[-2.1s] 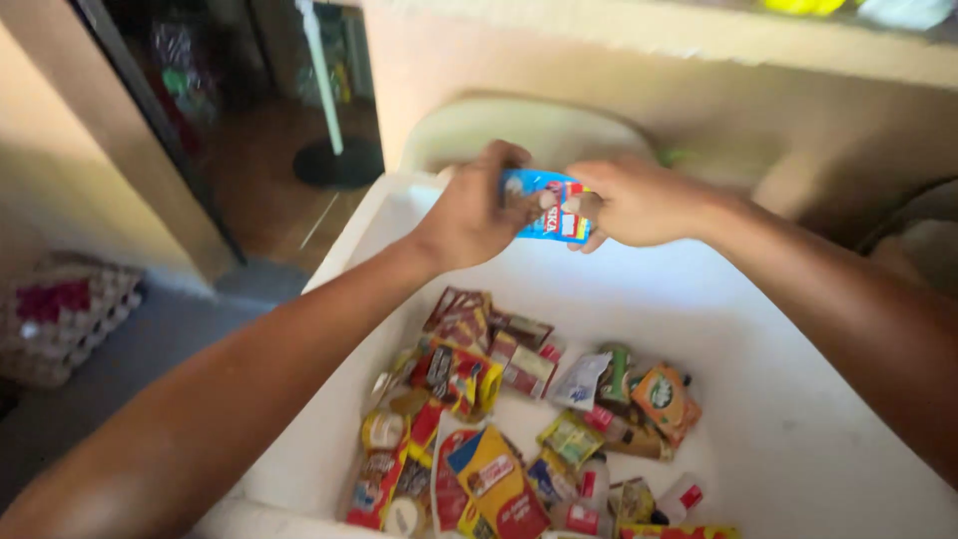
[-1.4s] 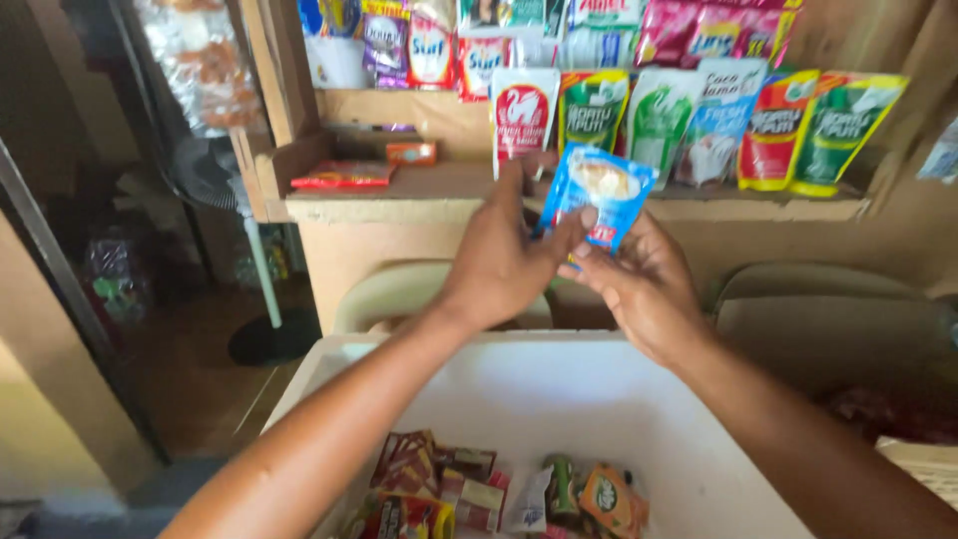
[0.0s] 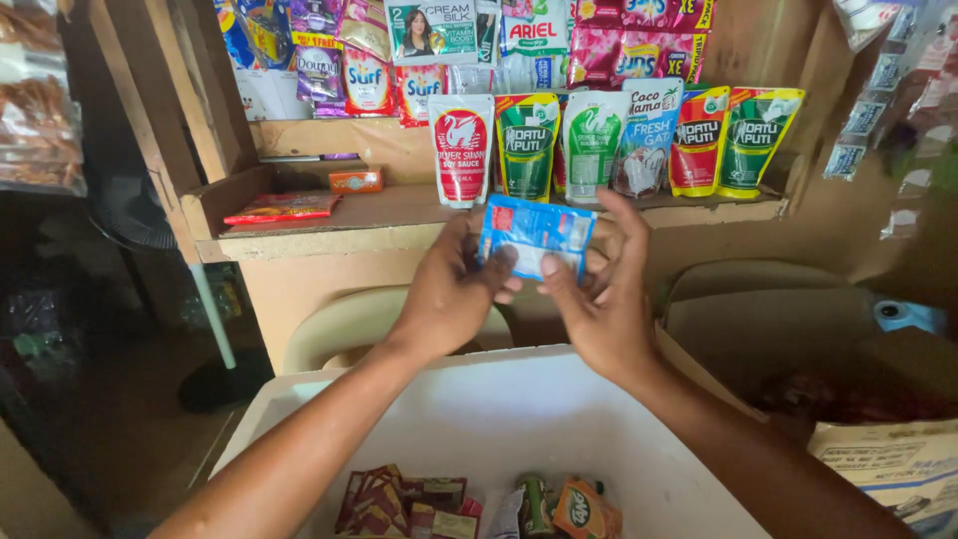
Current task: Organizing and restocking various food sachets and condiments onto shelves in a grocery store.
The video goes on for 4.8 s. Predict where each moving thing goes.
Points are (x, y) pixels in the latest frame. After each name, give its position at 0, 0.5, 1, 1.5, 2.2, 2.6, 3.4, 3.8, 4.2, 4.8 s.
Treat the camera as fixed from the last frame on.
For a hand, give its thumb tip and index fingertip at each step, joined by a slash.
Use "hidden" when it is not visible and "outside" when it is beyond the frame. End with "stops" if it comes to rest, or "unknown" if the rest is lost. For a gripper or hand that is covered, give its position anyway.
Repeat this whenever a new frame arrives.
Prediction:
blue Alaska sachet: (536, 240) (672, 112) outside outside outside outside stops
yellow and red oyster sauce sachet: (445, 524) (445, 524) (445, 524) (445, 524) (445, 524) (445, 524) (445, 524) (445, 524) (445, 524) outside
left hand: (512, 254)/(503, 224) (585, 172)/(574, 126) (623, 23)/outside (619, 18)/outside (606, 4)/outside (616, 33)/outside (553, 378)/(546, 356) outside/(479, 518) outside outside
right hand: (547, 264)/(590, 203) (608, 169)/(612, 133) (679, 17)/outside (641, 26)/outside (622, 4)/outside (632, 57)/outside (586, 322)/(586, 310) (537, 498)/(517, 471) outside/(451, 521) outside

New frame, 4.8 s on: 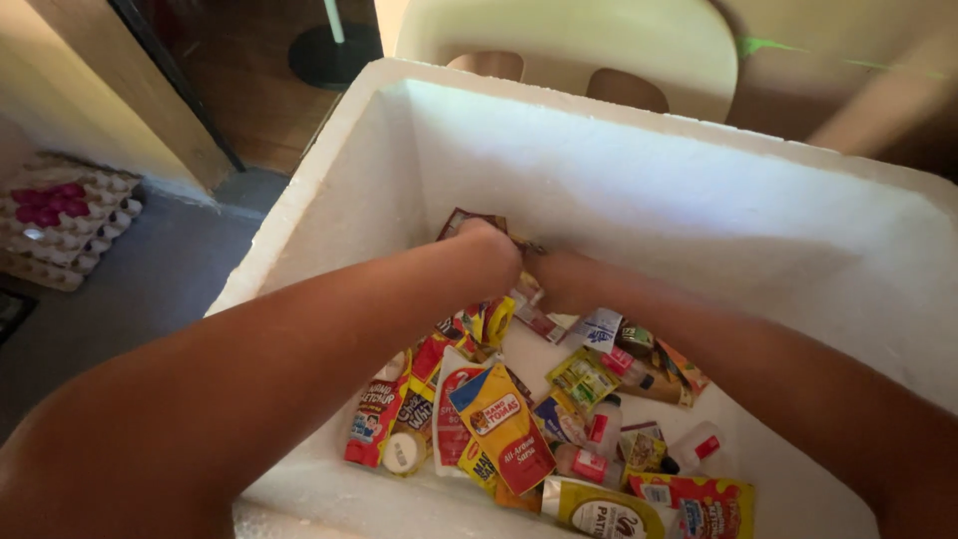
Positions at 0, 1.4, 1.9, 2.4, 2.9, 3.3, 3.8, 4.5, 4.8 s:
yellow and red oyster sauce sachet: (530, 296) outside outside outside outside outside hidden hidden hidden
left hand: (484, 297)/(492, 287) outside outside outside outside outside unknown
right hand: (542, 311)/(522, 268) outside outside outside outside outside unknown

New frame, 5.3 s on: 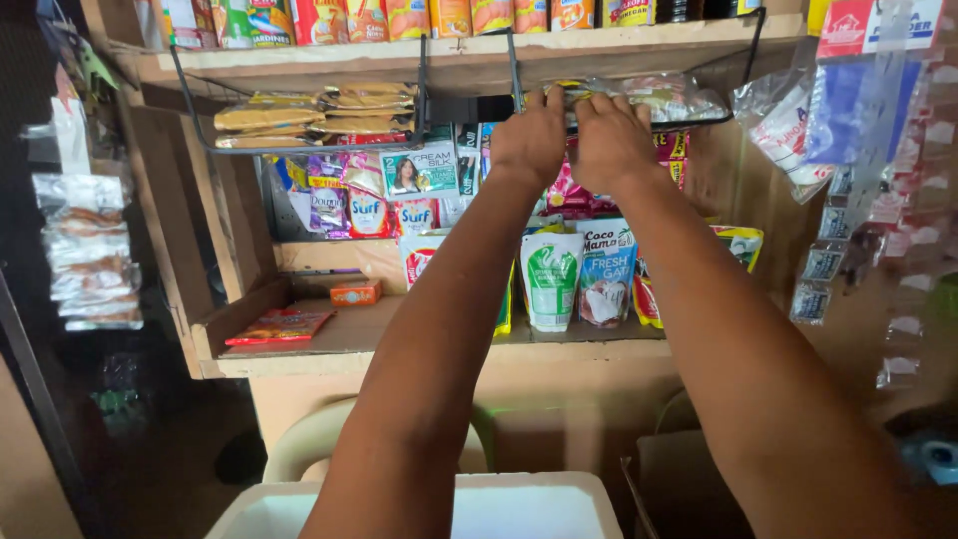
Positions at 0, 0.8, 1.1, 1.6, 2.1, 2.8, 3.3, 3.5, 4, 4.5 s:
yellow and red oyster sauce sachet: (570, 108) (569, 107) (572, 93) (575, 86) hidden hidden hidden hidden hidden hidden
red Datu Puti soy sauce pouch: hidden hidden hidden hidden hidden hidden hidden hidden outside (391, 460)
left hand: (554, 125)/(552, 102) (555, 127)/(555, 117) (574, 124)/(552, 116) (540, 143)/(555, 78) (539, 254)/(532, 245) outside outside outside outside/(361, 525) (374, 475)/(386, 455)
right hand: (576, 157)/(579, 110) (575, 127)/(582, 110) (587, 131)/(586, 94) (587, 152)/(590, 97) (564, 241)/(576, 221) outside outside outside outside (392, 398)/(399, 395)

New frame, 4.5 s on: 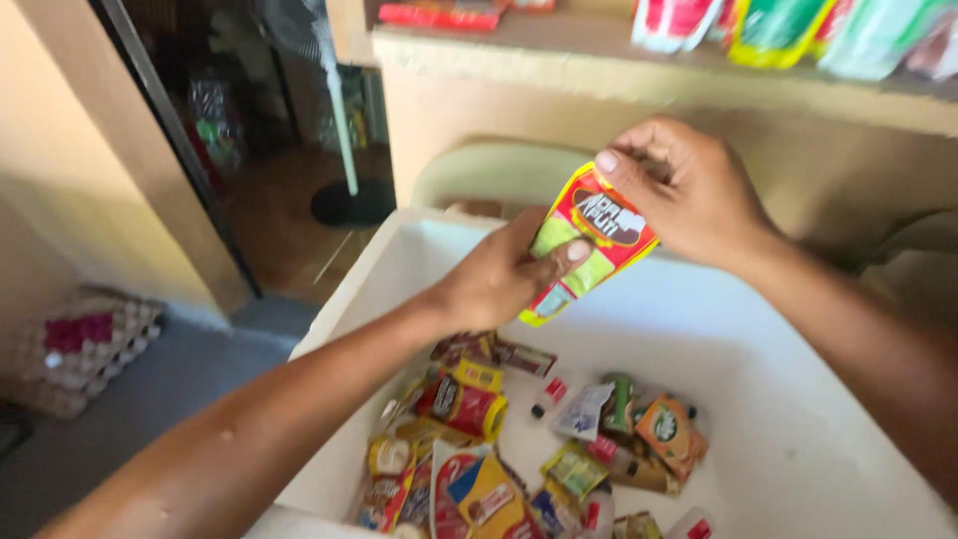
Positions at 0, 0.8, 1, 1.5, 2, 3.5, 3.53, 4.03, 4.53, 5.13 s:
red Datu Puti soy sauce pouch: (590, 240) (719, 191) (708, 193) (649, 129) (770, 51) (707, 146) (709, 141) outside outside outside
left hand: (585, 250)/(577, 233) (714, 315)/(661, 180) (696, 304)/(668, 186) (612, 194)/(633, 172) (627, 166)/(611, 134) (673, 202)/(658, 130) (672, 191)/(660, 122) outside (701, 21)/outside (687, 45)/(657, 36)
right hand: (604, 169)/(605, 168) (771, 110)/(734, 127) (796, 121)/(776, 122) (746, 185)/(787, 117) (705, 210)/(728, 140) (692, 196)/(686, 142) (693, 189)/(691, 136) outside (723, 24)/outside (707, 59)/outside

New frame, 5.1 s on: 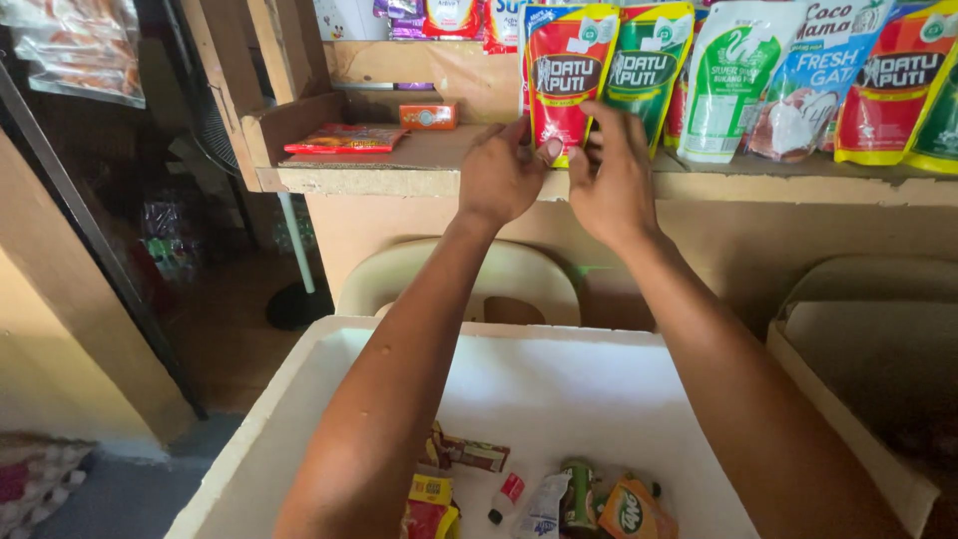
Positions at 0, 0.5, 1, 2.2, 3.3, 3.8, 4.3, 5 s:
red Datu Puti soy sauce pouch: (567, 81) hidden hidden hidden (537, 41) stops
red Datu Puti soy sauce pouch: (427, 521) (427, 521) (427, 521) (412, 473) hidden hidden hidden hidden
right hand: (578, 152)/(590, 104) (560, 224)/(574, 188) (496, 370)/(497, 361) (459, 461)/(461, 455) (558, 273)/(550, 247) (567, 180)/(576, 151) outside outside

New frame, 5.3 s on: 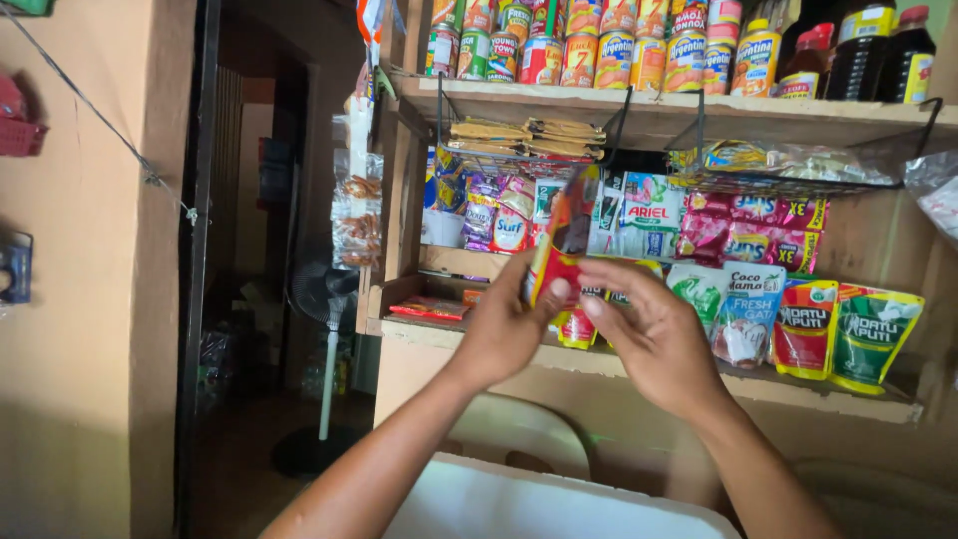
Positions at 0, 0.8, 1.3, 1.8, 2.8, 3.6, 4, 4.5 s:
red Datu Puti soy sauce pouch: (563, 247) (554, 301) (560, 317) hidden hidden hidden hidden (556, 430)
left hand: (571, 294)/(559, 260) (541, 326)/(524, 324) (550, 355)/(528, 342) (527, 520)/(511, 513) outside outside outside outside
right hand: (588, 306)/(582, 270) (552, 351)/(560, 322) (557, 377)/(553, 359) (531, 491)/(530, 489) outside outside outside outside

